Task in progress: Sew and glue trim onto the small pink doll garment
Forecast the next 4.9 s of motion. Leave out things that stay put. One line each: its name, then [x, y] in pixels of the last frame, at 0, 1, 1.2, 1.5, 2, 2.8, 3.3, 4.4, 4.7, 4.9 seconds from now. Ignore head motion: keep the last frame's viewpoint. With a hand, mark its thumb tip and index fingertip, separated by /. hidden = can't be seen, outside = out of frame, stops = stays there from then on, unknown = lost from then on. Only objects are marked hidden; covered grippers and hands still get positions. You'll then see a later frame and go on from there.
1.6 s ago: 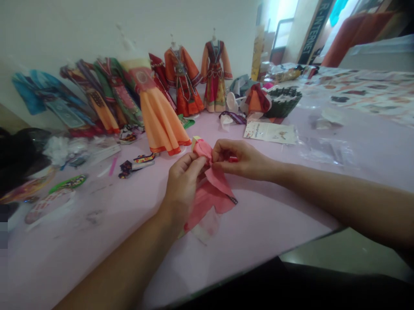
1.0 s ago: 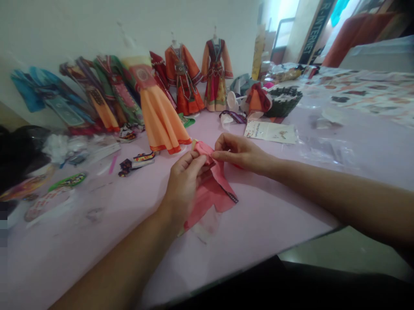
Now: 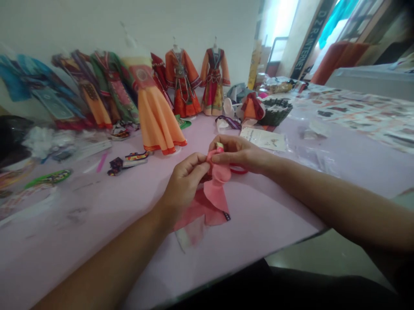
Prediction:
small pink doll garment: [209, 195] [217, 190] [218, 191] [218, 193] [219, 194] [220, 195] [220, 194] [217, 196] stops
left hand: [216, 165]/[217, 167] [228, 176]/[217, 165] [229, 179]/[218, 167] [232, 181]/[222, 168] [233, 183]/[224, 170] [231, 184]/[223, 172] [227, 181]/[223, 170] [222, 175]/[221, 175] [220, 178]/[220, 180] [218, 177]/[218, 182]
right hand: [211, 161]/[213, 155] [219, 156]/[223, 151] [224, 167]/[221, 157] [229, 173]/[228, 167] [231, 176]/[229, 175] [232, 175]/[228, 176] [230, 177]/[231, 177] [221, 168]/[226, 170] stops

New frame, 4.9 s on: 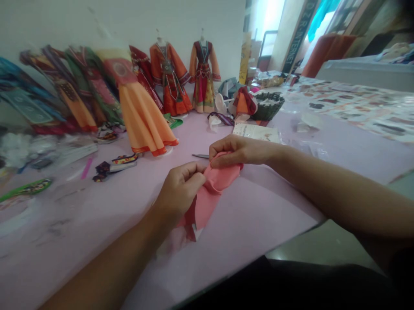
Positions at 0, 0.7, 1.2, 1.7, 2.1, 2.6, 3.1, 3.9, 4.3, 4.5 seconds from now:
small pink doll garment: [207, 196] [204, 196] [201, 201] [203, 198] [204, 195] [202, 199] [201, 198] [201, 198] [201, 200] [200, 203]
left hand: [210, 177]/[211, 182] [205, 177]/[209, 179] [212, 173]/[206, 183] [211, 171]/[204, 183] [205, 175]/[211, 176] [210, 172]/[205, 169] [207, 169]/[203, 164] [208, 170]/[206, 169] [204, 170]/[204, 169] [209, 166]/[207, 172]
right hand: [210, 169]/[217, 169] [214, 163]/[221, 165] [212, 175]/[218, 173] [216, 167]/[223, 167] [217, 164]/[224, 163] [213, 152]/[219, 154] [215, 163]/[217, 159] [209, 153]/[216, 157] [206, 154]/[214, 158] [201, 158]/[210, 163]

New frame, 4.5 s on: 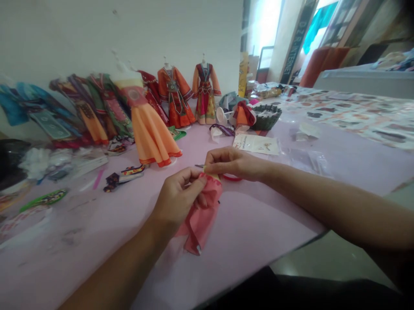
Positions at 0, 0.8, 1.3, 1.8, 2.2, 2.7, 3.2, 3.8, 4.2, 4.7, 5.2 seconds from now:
small pink doll garment: [203, 213] [202, 211] [201, 211] [202, 211] [201, 211] [203, 207] [204, 205] [205, 202] [208, 208] [199, 208] [194, 202]
left hand: [211, 177]/[209, 183] [207, 180]/[206, 184] [206, 179]/[205, 185] [209, 177]/[206, 182] [208, 175]/[204, 184] [203, 181]/[203, 183] [204, 177]/[200, 188] [202, 186]/[210, 185] [219, 196]/[215, 191] [202, 185]/[200, 184] [200, 173]/[194, 176]
right hand: [203, 170]/[212, 174] [202, 169]/[211, 173] [202, 171]/[211, 174] [202, 171]/[211, 174] [202, 171]/[211, 175] [206, 160]/[215, 166] [210, 157]/[218, 161] [213, 151]/[219, 155] [212, 151]/[220, 155] [197, 171]/[216, 174] [208, 171]/[214, 173]

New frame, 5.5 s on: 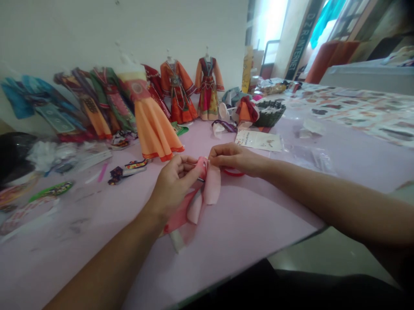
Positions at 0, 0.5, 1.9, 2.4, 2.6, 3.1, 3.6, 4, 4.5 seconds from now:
left hand: [206, 167]/[199, 165] [205, 177]/[204, 161] [195, 161]/[191, 169] [203, 165]/[195, 172] [195, 164]/[187, 169] [204, 167]/[196, 165] [201, 166]/[195, 161] [203, 167]/[195, 159] [205, 169]/[199, 167]
right hand: [210, 164]/[215, 167] [211, 161]/[218, 165] [205, 169]/[215, 169] [203, 172]/[214, 170] [204, 175]/[213, 173] [207, 177]/[212, 176] [203, 164]/[214, 172] [204, 171]/[209, 171] [206, 172]/[207, 171]

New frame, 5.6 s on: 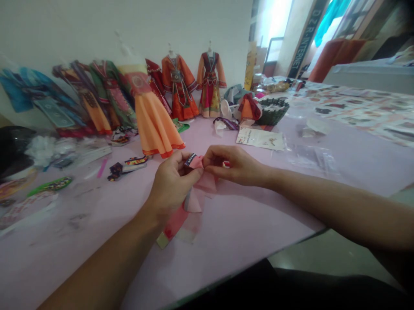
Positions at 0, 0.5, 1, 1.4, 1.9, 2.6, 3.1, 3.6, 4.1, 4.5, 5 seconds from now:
small pink doll garment: [193, 195] [193, 197] [194, 196] [194, 196] [192, 194] [194, 187] [192, 184] [190, 191] stops
sewing needle with thread: hidden hidden hidden [206, 166] [208, 158] [246, 100] [278, 91] [212, 126] [209, 152] [207, 160] hidden
left hand: [207, 169]/[201, 160] [206, 170]/[202, 162] [208, 169]/[202, 163] [209, 169]/[204, 162] [207, 166]/[201, 159] [198, 162]/[193, 158] [198, 162]/[194, 160] [201, 164]/[199, 159] [199, 163]/[196, 159] [199, 163]/[192, 159] [197, 164]/[189, 163]
right hand: [209, 170]/[209, 171] [208, 172]/[208, 171] [210, 172]/[211, 172] [211, 172]/[212, 172] [214, 164]/[217, 161] [248, 103]/[252, 102] [281, 93]/[281, 91] [219, 125]/[215, 124] [216, 156]/[216, 156] [214, 163]/[215, 161] [202, 172]/[212, 171]

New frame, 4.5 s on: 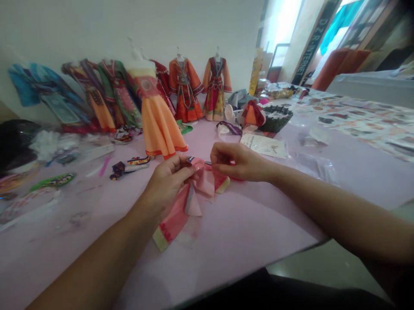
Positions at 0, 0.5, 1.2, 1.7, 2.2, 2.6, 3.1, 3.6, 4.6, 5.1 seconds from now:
left hand: [202, 169]/[196, 164] [200, 169]/[193, 168] [196, 165]/[194, 162] [195, 163]/[193, 159] [196, 164]/[192, 164] [197, 163]/[190, 164] [196, 164]/[189, 163] [195, 164]/[191, 163] [197, 165]/[193, 163] [205, 169]/[204, 173]
right hand: [216, 169]/[218, 167] [204, 177]/[214, 176] [201, 170]/[211, 165] [204, 168]/[212, 160] [200, 165]/[214, 165] [203, 164]/[207, 169] [204, 173]/[206, 166] [209, 173]/[202, 174] [204, 174]/[202, 166] [215, 178]/[193, 155]

